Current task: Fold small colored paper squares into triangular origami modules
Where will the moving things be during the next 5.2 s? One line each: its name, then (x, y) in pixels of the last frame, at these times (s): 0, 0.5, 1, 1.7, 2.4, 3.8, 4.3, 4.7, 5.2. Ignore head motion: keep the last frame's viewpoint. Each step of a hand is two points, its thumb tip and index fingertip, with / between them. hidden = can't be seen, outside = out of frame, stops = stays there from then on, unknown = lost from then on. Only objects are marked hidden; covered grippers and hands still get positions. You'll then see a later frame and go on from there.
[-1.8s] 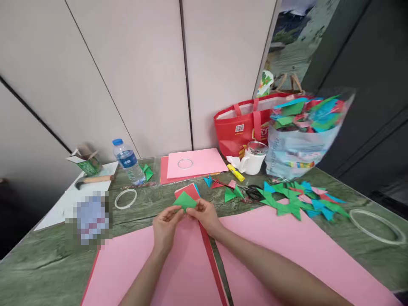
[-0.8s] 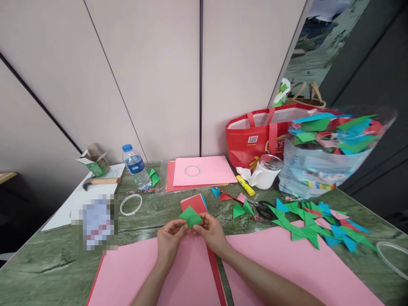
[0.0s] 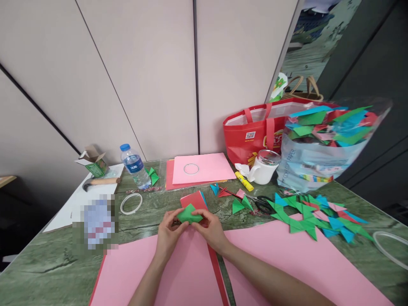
green origami paper piece: (189, 214) (190, 218) (190, 220) (189, 221) (195, 222) (191, 219) stops
left hand: (188, 223)/(184, 209) (188, 224)/(187, 214) (191, 222)/(188, 221) (188, 219)/(181, 211) (194, 224)/(196, 218) (190, 223)/(186, 212) (187, 222)/(185, 218) (186, 221)/(184, 220) (187, 221)/(182, 215)

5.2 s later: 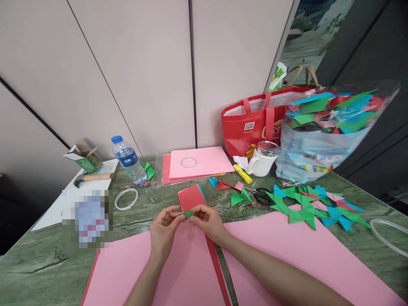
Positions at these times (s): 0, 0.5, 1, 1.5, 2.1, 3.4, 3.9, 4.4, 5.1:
green origami paper piece: (189, 213) (187, 215) (187, 217) (186, 216) (183, 215) (255, 201) stops
red paper square: (191, 197) (191, 197) (191, 197) (191, 197) (191, 197) (191, 200) (192, 197) (193, 195) (184, 215)
left hand: (184, 215)/(179, 208) (187, 218)/(187, 213) (187, 217)/(186, 220) (187, 219)/(186, 215) (184, 217)/(182, 216) (182, 214)/(179, 196) (165, 211)/(164, 202) (188, 217)/(188, 212) (179, 212)/(181, 205)
right hand: (190, 219)/(191, 216) (189, 220)/(191, 220) (190, 222)/(193, 224) (192, 215)/(190, 218) (190, 215)/(189, 222) (199, 208)/(194, 211) (201, 204)/(198, 204) (202, 201)/(199, 200) (189, 222)/(190, 202)

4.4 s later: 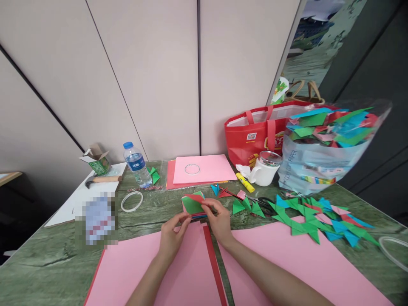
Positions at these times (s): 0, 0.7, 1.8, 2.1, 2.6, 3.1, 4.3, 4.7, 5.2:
red paper square: (196, 200) (187, 219) (190, 220) stops
left hand: (190, 221)/(191, 217) (183, 216)/(184, 209) (186, 218)/(187, 215) stops
right hand: (204, 206)/(202, 205) (191, 226)/(193, 207) (193, 222)/(190, 214) (193, 221)/(192, 216) stops

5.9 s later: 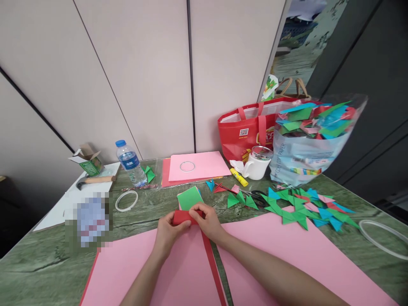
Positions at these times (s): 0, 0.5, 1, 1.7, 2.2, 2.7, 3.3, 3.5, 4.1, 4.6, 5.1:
left hand: (190, 221)/(187, 218) (189, 222)/(186, 215) (186, 218)/(187, 213) (183, 215)/(182, 210) (180, 213)/(178, 207) (185, 220)/(186, 214) (191, 221)/(188, 221) (192, 221)/(189, 220) (189, 216)/(189, 209) (183, 211)/(175, 193) (182, 216)/(186, 209)
right hand: (191, 211)/(191, 217) (191, 211)/(190, 217) (190, 212)/(188, 217) (187, 222)/(189, 211) (188, 218)/(192, 214) (189, 213)/(189, 211) (191, 210)/(191, 208) stops

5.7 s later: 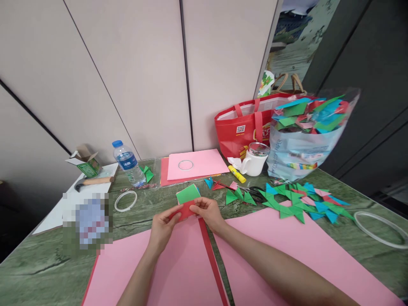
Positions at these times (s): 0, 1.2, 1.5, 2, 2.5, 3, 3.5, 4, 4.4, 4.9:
left hand: (183, 214)/(184, 206) (179, 215)/(179, 204) (182, 215)/(180, 201) (176, 210)/(170, 197) (180, 210)/(174, 199) (183, 213)/(180, 198) (179, 213)/(179, 203) (175, 212)/(177, 202) (186, 215)/(183, 204) (183, 214)/(182, 208)
right hand: (191, 207)/(193, 206) (192, 211)/(188, 201) (188, 213)/(188, 200) (188, 215)/(189, 202) (184, 221)/(180, 210) (189, 210)/(183, 207) (192, 207)/(191, 201) (185, 222)/(184, 212) (189, 210)/(192, 198) (188, 212)/(191, 202)

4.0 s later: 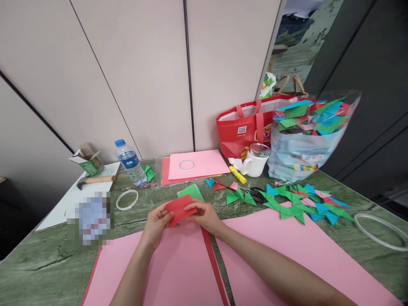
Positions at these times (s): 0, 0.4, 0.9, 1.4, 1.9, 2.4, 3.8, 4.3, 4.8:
red paper square: (180, 209) (186, 205) (187, 209) (187, 211) (189, 212) stops
left hand: (177, 211)/(178, 201) (187, 214)/(184, 203) (184, 212)/(184, 207) (185, 213)/(183, 209) (185, 212)/(187, 208) stops
right hand: (186, 221)/(185, 211) (190, 209)/(193, 197) (189, 211)/(192, 201) (190, 212)/(190, 207) (190, 210)/(188, 207) stops

